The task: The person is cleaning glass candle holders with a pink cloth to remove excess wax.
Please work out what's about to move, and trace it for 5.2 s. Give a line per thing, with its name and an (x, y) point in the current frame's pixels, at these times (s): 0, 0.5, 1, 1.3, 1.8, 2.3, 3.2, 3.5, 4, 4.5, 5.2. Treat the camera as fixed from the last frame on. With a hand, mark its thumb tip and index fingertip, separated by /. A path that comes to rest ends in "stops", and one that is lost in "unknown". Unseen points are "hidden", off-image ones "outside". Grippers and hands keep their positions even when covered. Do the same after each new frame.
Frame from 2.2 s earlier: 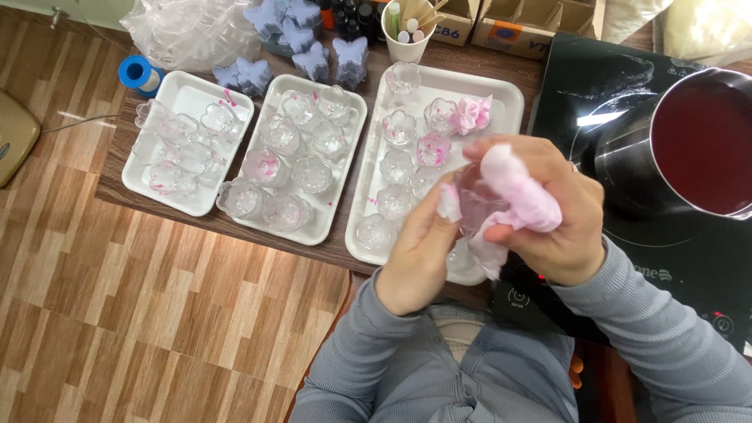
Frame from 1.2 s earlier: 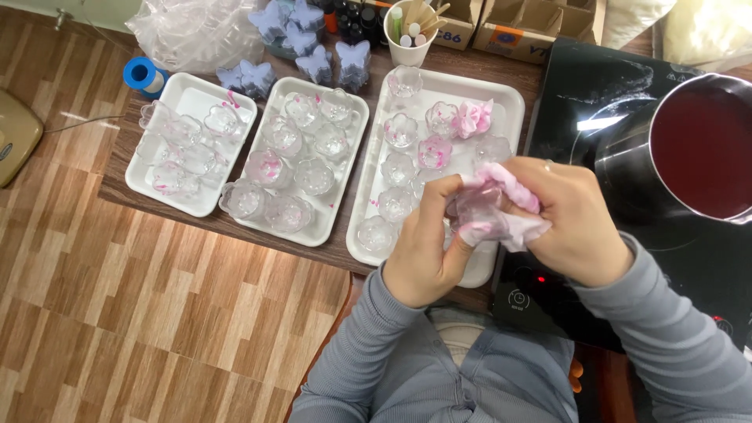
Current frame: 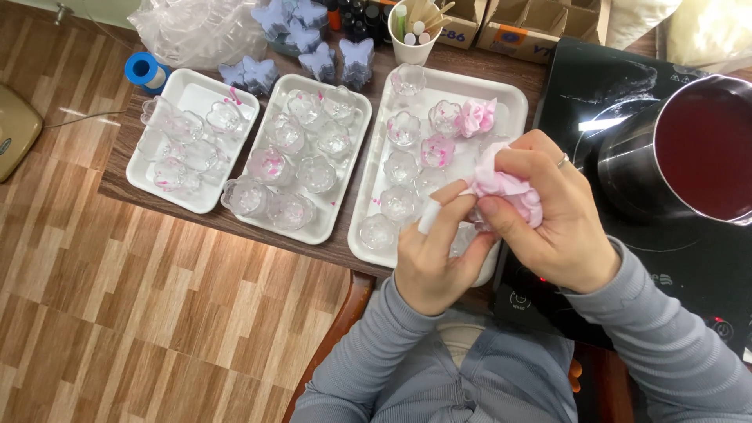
pink cloth: (505, 188) (491, 185) (534, 145) (535, 166) (485, 187) (427, 68) (492, 35) (511, 59) (525, 121) (521, 155) (528, 140)
clear glass candle holder: (479, 211) (469, 202) (494, 194) (472, 196) (433, 179) (369, 88) (409, 81) (411, 97) stops
clear glass candle holder: (408, 80) (408, 80) (408, 80) (408, 80) (408, 80) (405, 79) (453, 65) (461, 97) (433, 145) (468, 180) (472, 185)
left hand: (490, 228)/(472, 194) (470, 210)/(450, 178) (482, 216)/(469, 187) (478, 213)/(440, 165) (441, 203)/(408, 153) (391, 105)/(357, 73) (418, 104)/(402, 73) (412, 78)/(408, 51) (407, 140)/(454, 123) (446, 179)/(472, 150) (435, 180)/(450, 146)
right hand: (484, 202)/(494, 167) (482, 215)/(469, 198) (520, 149)/(519, 137) (517, 177)/(512, 150) (468, 198)/(473, 198) (432, 77)/(420, 52) (474, 56)/(488, 33) (482, 87)/(487, 63) (544, 91)/(496, 61) (498, 148)/(475, 131) (503, 134)/(491, 121)

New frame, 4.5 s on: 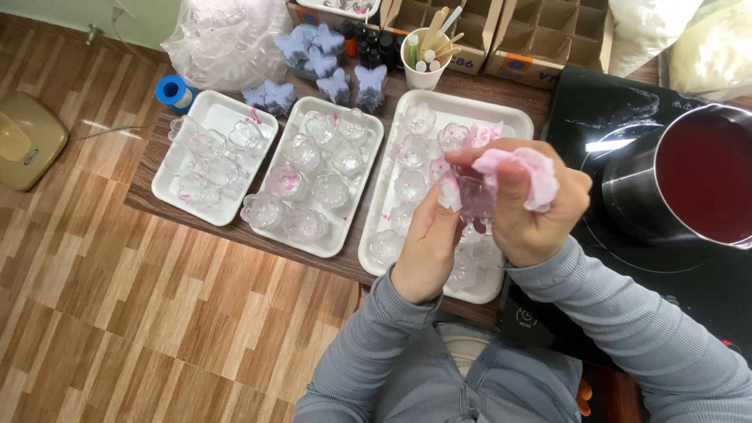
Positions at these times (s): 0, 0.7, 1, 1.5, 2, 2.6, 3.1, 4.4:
pink cloth: (523, 173) (529, 159) (511, 193) (525, 180) (530, 193) (521, 229) (527, 217) (528, 193)
clear glass candle holder: (474, 195) (477, 200) (457, 193) (473, 198) (475, 197) (471, 214) (479, 211) (484, 210)
left hand: (453, 194)/(478, 168) (442, 195)/(457, 163) (450, 207)/(450, 154) (457, 205)/(460, 156) (449, 192)/(476, 171) (445, 202)/(480, 229) (454, 199)/(495, 212) (460, 206)/(464, 177)
right hand: (501, 165)/(480, 150) (506, 152)/(495, 141) (522, 185)/(491, 158) (514, 170)/(471, 152) (513, 176)/(488, 177) (464, 250)/(474, 188) (500, 202)/(490, 177) (569, 134)/(494, 143)

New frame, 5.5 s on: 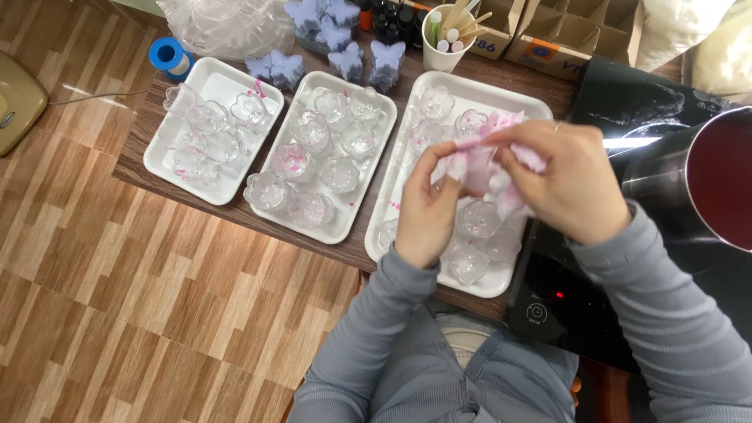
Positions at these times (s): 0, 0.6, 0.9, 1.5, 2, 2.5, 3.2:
pink cloth: (508, 167) (503, 61) (486, 76) (466, 97) (483, 108) (413, 116) (351, 116)
clear glass candle holder: (476, 168) (481, 81) (470, 92) hidden hidden hidden hidden
left hand: (456, 172)/(457, 145) (438, 127)/(433, 99) (441, 130)/(435, 104) (457, 140)/(437, 88) (421, 171)/(404, 126) (347, 186)/(336, 146) (292, 129)/(273, 101)
right hand: (496, 153)/(488, 139) (488, 60)/(498, 59) (486, 77)/(490, 75) (473, 101)/(456, 49) (486, 114)/(481, 87) (406, 131)/(406, 98) (349, 99)/(357, 104)

